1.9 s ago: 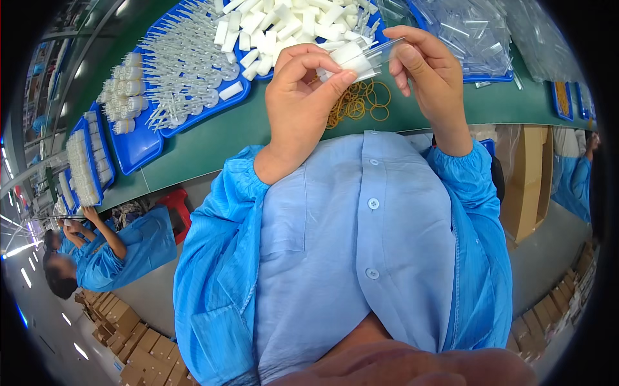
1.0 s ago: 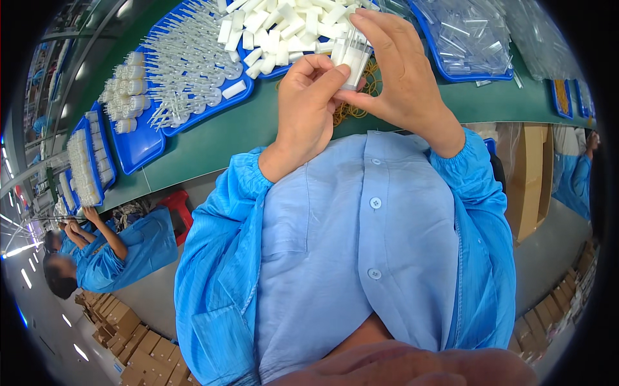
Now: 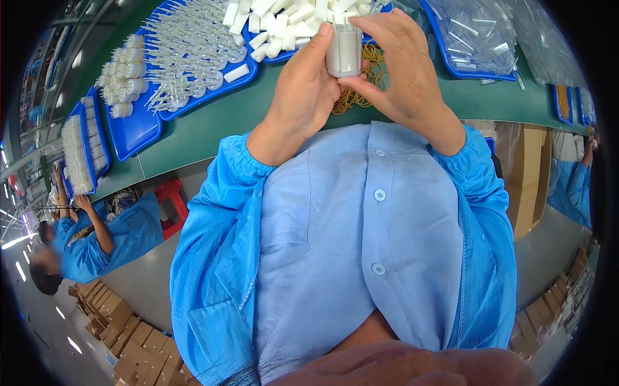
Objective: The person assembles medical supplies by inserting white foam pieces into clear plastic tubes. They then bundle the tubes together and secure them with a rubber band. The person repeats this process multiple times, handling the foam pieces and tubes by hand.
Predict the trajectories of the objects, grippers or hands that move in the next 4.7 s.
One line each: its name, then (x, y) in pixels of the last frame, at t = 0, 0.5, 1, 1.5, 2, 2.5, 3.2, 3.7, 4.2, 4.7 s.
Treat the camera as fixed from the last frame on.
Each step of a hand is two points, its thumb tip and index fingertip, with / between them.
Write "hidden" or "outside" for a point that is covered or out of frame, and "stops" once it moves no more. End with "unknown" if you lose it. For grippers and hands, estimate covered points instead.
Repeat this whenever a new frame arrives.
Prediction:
round bundle of foam-filled tubes: (344, 50) (346, 54) (346, 57) (326, 58) (327, 70) (353, 75) (348, 70) (350, 67) (318, 57) (361, 63)
yellow rubber band: hidden hidden hidden (387, 83) (387, 80) (367, 44) (370, 50) (371, 46) (373, 89) (383, 49)
left hand: (318, 25)/(357, 28) (308, 25)/(358, 24) (309, 25)/(362, 30) (349, 65)/(340, 49) (352, 79)/(336, 59) (370, 89)/(359, 43) (379, 94)/(367, 59) (357, 78)/(341, 55) (329, 60)/(343, 55) (374, 85)/(366, 57)
right hand: (351, 75)/(351, 25) (355, 76)/(360, 41) (358, 78)/(351, 33) (425, 48)/(437, 19) (401, 88)/(398, 82) (378, 48)/(373, 44) (383, 52)/(377, 46) (410, 39)/(396, 25) (401, 105)/(392, 87) (365, 85)/outside

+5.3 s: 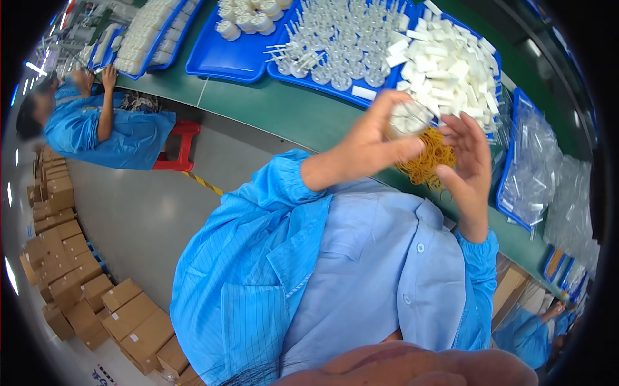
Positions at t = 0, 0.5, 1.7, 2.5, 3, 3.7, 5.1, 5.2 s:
round bundle of foam-filled tubes: (408, 121) (244, 38) (255, 34) stops
clear pronged plastic holder: hidden hidden (371, 61) (373, 54) (439, 93) (480, 137) (452, 135) (443, 127)
white foam piece: hidden hidden hidden (397, 88) (479, 116) (506, 149) (452, 142) (443, 135)
left hand: (413, 148)/(410, 96) (258, 43)/(246, 39) (364, 52)/(360, 46) (357, 55)/(357, 47) (422, 93)/(423, 73) (463, 142)/(472, 115) (439, 147)/(441, 118) (429, 140)/(430, 111)
right hand: (441, 167)/(458, 114) (492, 164)/(492, 151) (421, 99)/(414, 87) (405, 90)/(400, 79) (483, 125)/(475, 114) (511, 158)/(515, 144) (494, 153)/(498, 138) (495, 125)/(495, 113)

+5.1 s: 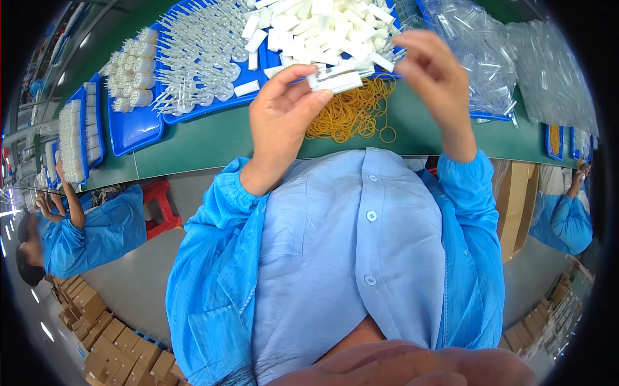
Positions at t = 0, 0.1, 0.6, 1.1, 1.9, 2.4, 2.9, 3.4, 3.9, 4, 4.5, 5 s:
clear pronged plastic holder: (337, 76) (323, 75) (320, 68) (358, 76) (364, 75) (369, 76) (366, 75) (366, 76) (363, 77) (365, 80) (367, 82) (361, 96)
white foam piece: (340, 83) (328, 82) (327, 76) (363, 83) (370, 81) (375, 82) (373, 82) hidden hidden hidden hidden hidden
white foam piece: hidden hidden (375, 26) (407, 72) (419, 58) (419, 61) (407, 67) (400, 69) (398, 72) (394, 73) (384, 77) (365, 95)
left hand: (328, 97)/(315, 67) (314, 98)/(300, 68) (315, 92)/(300, 65) (350, 100)/(340, 69) (351, 97)/(344, 68) (350, 94)/(345, 62) (351, 94)/(344, 62) (352, 94)/(346, 69) (355, 99)/(341, 69) (352, 99)/(345, 71) (353, 100)/(349, 70) (353, 112)/(347, 83)
right hand: (402, 64)/(394, 46) (391, 34)/(382, 21) (381, 35)/(374, 24) (406, 77)/(398, 64) (426, 62)/(421, 44) (427, 63)/(423, 46) (427, 60)/(409, 45) (417, 62)/(405, 50) (414, 67)/(403, 57) (410, 68)/(400, 58) (409, 78)/(394, 64) (385, 99)/(382, 91)

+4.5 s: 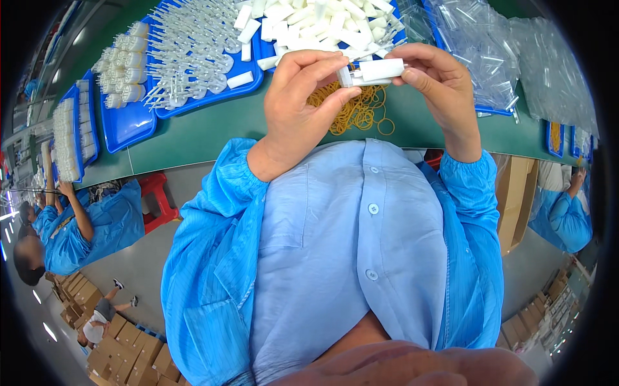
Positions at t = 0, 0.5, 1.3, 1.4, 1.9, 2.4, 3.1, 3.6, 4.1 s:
clear pronged plastic holder: (364, 73) (357, 88) (301, 60) (300, 58) (319, 62) (366, 68) (360, 65) (363, 73) (337, 74)
white foam piece: (381, 69) (361, 86) hidden hidden hidden hidden hidden hidden hidden
white foam piece: hidden hidden (355, 39) (353, 39) (385, 33) (402, 58) (393, 55) (367, 72) hidden
left hand: (349, 92)/(345, 61) (349, 105)/(343, 75) (303, 82)/(282, 55) (301, 82)/(280, 56) (319, 85)/(293, 56) (349, 89)/(342, 65) (345, 83)/(335, 57) (348, 91)/(339, 66) (331, 93)/(321, 61)
right hand: (407, 69)/(392, 55) (383, 91)/(379, 82) (362, 42)/(360, 29) (358, 42)/(354, 28) (385, 43)/(381, 32) (415, 58)/(408, 42) (407, 52)/(399, 40) (391, 71)/(380, 60) (394, 43)/(387, 31)

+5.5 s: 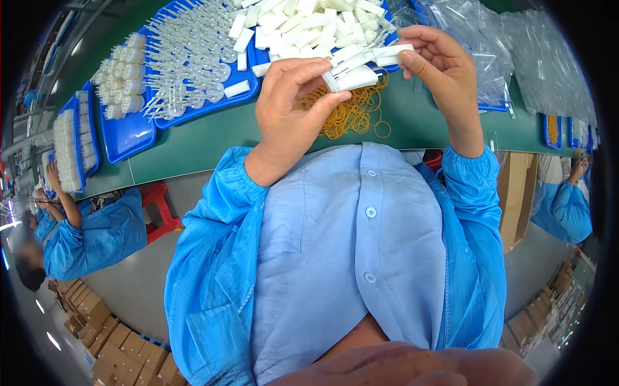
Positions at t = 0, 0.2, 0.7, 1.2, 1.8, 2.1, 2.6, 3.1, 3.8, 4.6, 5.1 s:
clear pronged plastic holder: (350, 73) (362, 77) (357, 75) (357, 76) (319, 65) (308, 63) (348, 67) (378, 74) (375, 74) (380, 82) (378, 76)
white foam piece: (393, 54) (389, 65) (387, 62) (367, 72) hidden hidden hidden hidden hidden hidden hidden
white foam piece: hidden hidden hidden hidden (364, 2) outside (401, 54) (424, 68) (409, 75) (384, 81) hidden
left hand: (340, 95)/(326, 65) (354, 99)/(341, 69) (344, 97)/(336, 67) (346, 96)/(339, 65) (318, 86)/(299, 58) (308, 85)/(286, 58) (340, 89)/(324, 55) (369, 97)/(359, 64) (362, 95)/(358, 64) (363, 100)/(367, 76) (359, 78)/(356, 62)
right hand: (403, 54)/(397, 32) (400, 63)/(394, 41) (406, 56)/(402, 41) (394, 72)/(385, 61) (370, 9)/outside (348, 2)/outside (415, 57)/(403, 43) (433, 70)/(431, 50) (426, 72)/(420, 61) (405, 92)/(405, 81) (493, 147)/(500, 145)

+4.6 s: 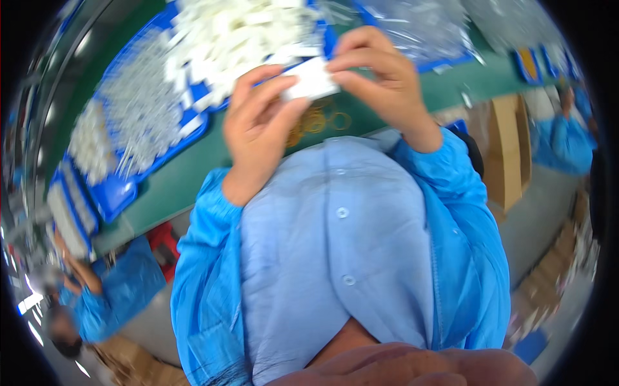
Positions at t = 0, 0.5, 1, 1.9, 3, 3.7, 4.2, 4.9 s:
clear pronged plastic holder: (309, 80) (309, 73) (340, 76) (334, 70) (329, 73) (321, 70) stops
clear plastic tube: (465, 96) (465, 95) (449, 97) (414, 72) (376, 74) (358, 78) (365, 72) (335, 40)
left hand: (299, 104)/(294, 79) (287, 84)/(282, 67) (324, 84)/(322, 62) (326, 80)/(319, 56) (331, 84)/(323, 63) (331, 88)/(325, 73) (330, 90)/(323, 74) (316, 81)/(308, 76)
right hand: (339, 81)/(334, 69) (467, 100)/(474, 96) (462, 106)/(461, 85) (436, 78)/(430, 59) (389, 85)/(387, 63) (385, 81)/(378, 63) (383, 71)/(380, 53) (351, 59)/(363, 20)

